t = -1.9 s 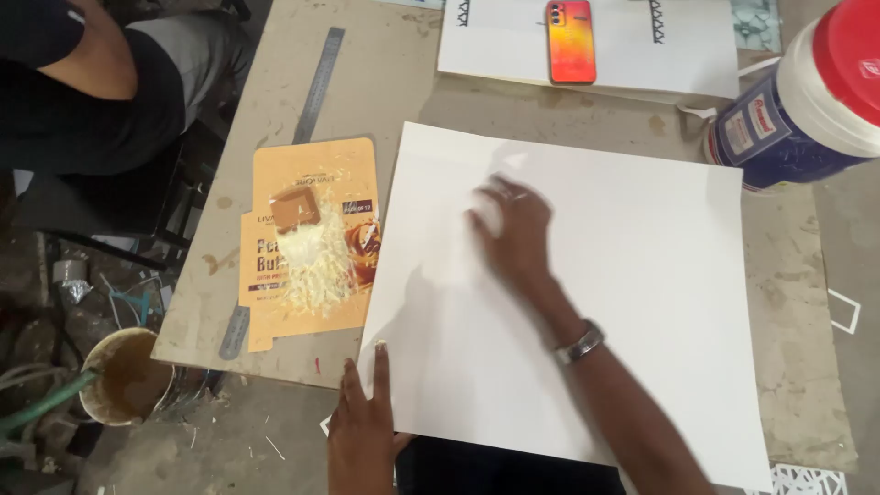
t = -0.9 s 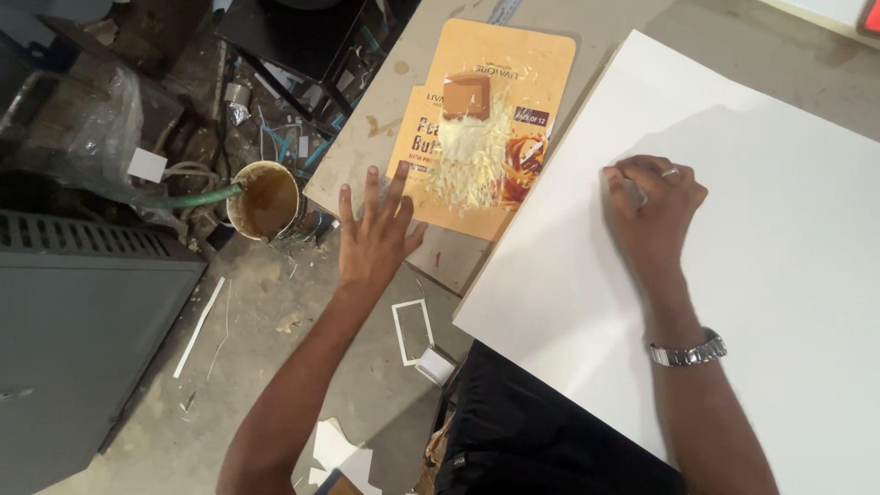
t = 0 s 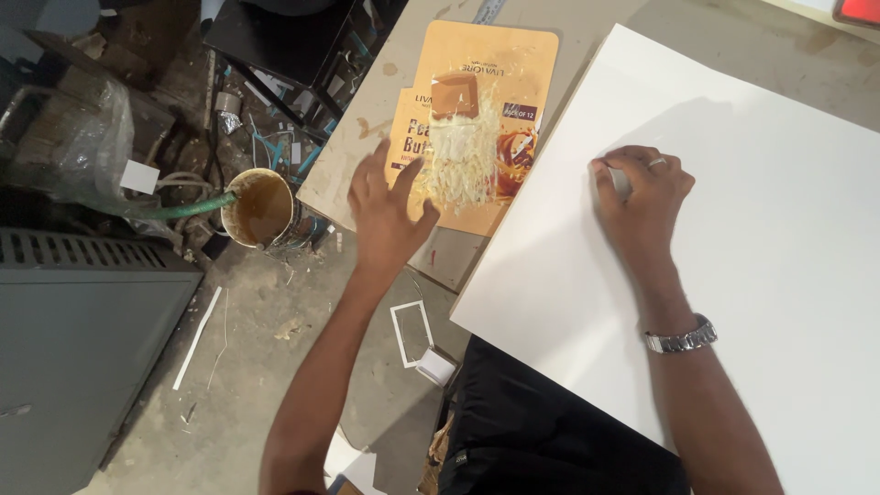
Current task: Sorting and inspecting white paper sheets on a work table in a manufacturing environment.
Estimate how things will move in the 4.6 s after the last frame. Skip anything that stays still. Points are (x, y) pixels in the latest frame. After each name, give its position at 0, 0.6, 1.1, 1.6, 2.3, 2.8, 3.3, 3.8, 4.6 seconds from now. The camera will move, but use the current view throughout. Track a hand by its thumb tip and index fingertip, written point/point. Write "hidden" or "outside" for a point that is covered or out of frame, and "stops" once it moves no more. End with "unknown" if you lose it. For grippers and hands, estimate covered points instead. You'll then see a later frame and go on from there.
left hand: (429, 205)/(418, 163) (438, 172)/(433, 136) (433, 186)/(430, 165) (431, 199)/(438, 176) (417, 226)/(416, 214) (492, 277)/(469, 226) (496, 299)/(475, 248) (482, 300)/(461, 249) (477, 297)/(455, 258)
right hand: (597, 170)/(599, 166) (599, 168)/(598, 165) (603, 167)/(601, 167) (604, 167)/(620, 144) (604, 164)/(621, 146) (604, 169)/(625, 139) outside outside outside

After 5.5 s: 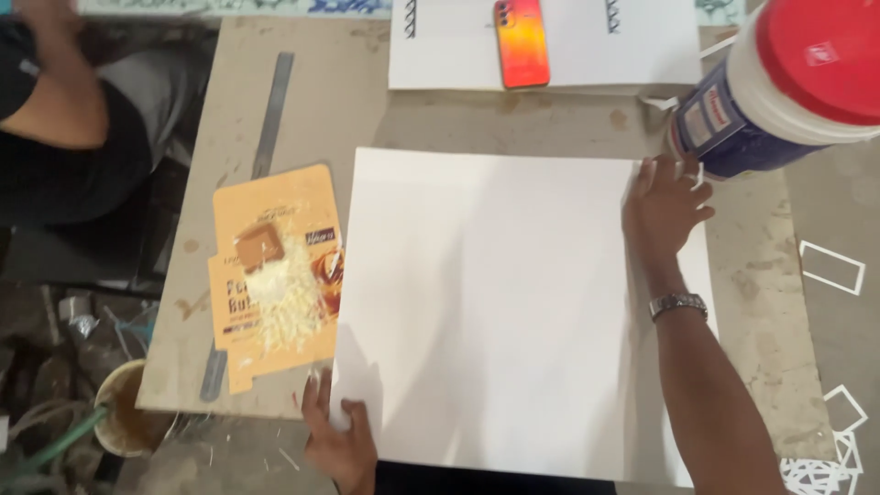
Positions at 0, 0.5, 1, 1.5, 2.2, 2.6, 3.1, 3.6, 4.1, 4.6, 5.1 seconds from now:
right hand: (648, 165)/(664, 158) (649, 160)/(663, 154) (660, 161)/(670, 153) (672, 166)/(685, 163) (669, 153)/(688, 146) (668, 157)/(680, 152) stops

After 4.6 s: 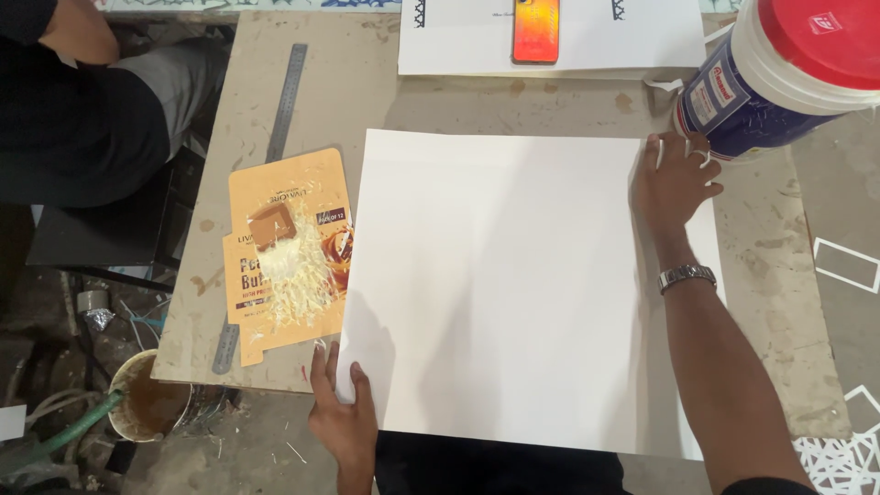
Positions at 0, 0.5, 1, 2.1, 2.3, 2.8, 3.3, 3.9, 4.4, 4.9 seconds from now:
left hand: (353, 366)/(316, 348) (359, 364)/(306, 345) (401, 446)/(348, 356) (399, 438)/(355, 343) (397, 440)/(352, 348) (396, 433)/(355, 344) (402, 427)/(349, 347) (398, 421)/(344, 356) (402, 424)/(346, 358) (394, 427)/(343, 353)
right hand: (653, 144)/(664, 139) (652, 146)/(667, 142) (654, 145)/(675, 142) (614, 153)/(630, 142) (548, 179)/(558, 155) (458, 214)/(466, 186) (455, 208)/(465, 179) (459, 211)/(469, 185) (458, 211)/(468, 187) (456, 213)/(465, 194)

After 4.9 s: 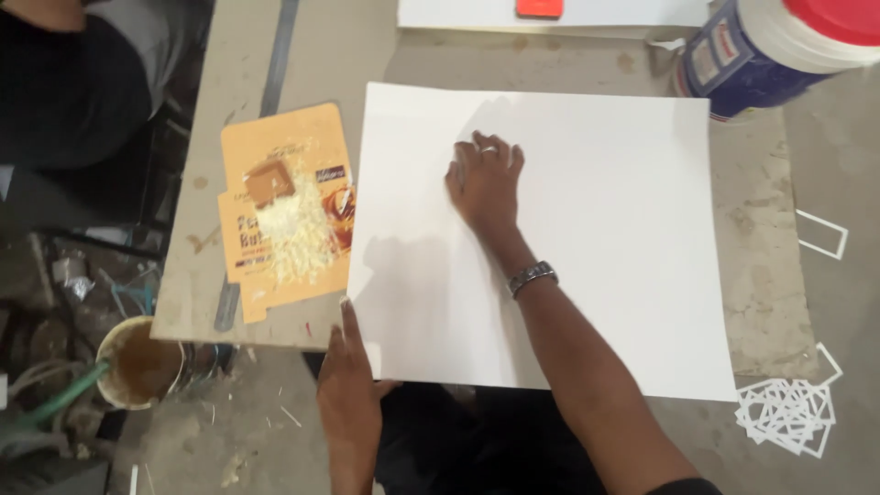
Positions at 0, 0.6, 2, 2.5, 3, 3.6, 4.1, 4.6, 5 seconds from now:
left hand: (394, 376)/(344, 303) (404, 378)/(347, 298) (361, 361)/(315, 286) (380, 138)/(376, 106) (386, 124)/(385, 98) (371, 128)/(379, 101) (374, 123)/(384, 109) (375, 115)/(387, 102) (374, 114)/(386, 91)
right hand: (455, 165)/(464, 145) (454, 168)/(464, 148) (477, 169)/(488, 145) (460, 173)/(470, 150) stops

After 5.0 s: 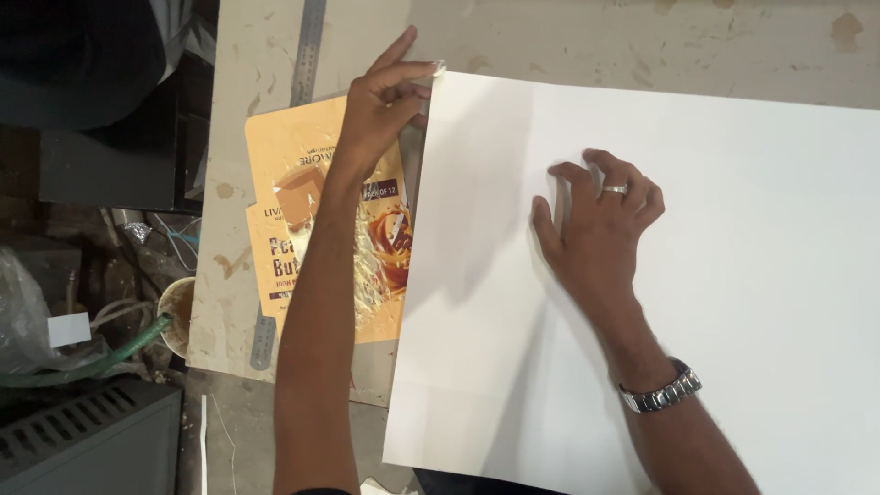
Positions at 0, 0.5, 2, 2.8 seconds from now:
left hand: (417, 101)/(434, 68) (406, 157)/(426, 138) (385, 440)/(396, 448) (381, 442)/(385, 447)
right hand: (539, 203)/(558, 171) (539, 202)/(559, 171) (578, 193)/(595, 147) (572, 190)/(579, 161)

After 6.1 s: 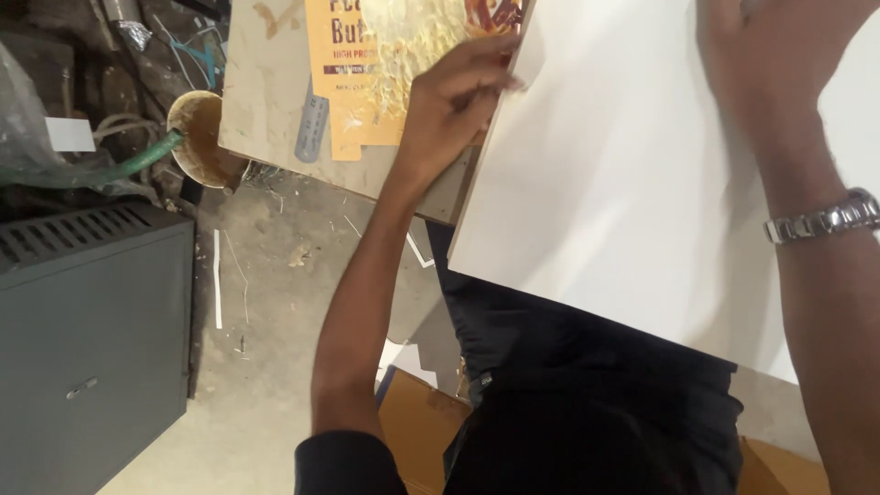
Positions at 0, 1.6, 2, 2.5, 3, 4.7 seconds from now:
large white paper sheet: (715, 124) (715, 124) (715, 124) (803, 145) outside hidden
left hand: (496, 90)/(515, 82) (506, 315)/(486, 275) (585, 321)/(637, 233) (578, 332)/(565, 197) (627, 357)/(611, 404) (588, 239)/(565, 194)
right hand: (729, 1)/(747, 23) outside (755, 189)/(779, 139) (643, 352)/(678, 264) (718, 182)/(742, 93) unknown

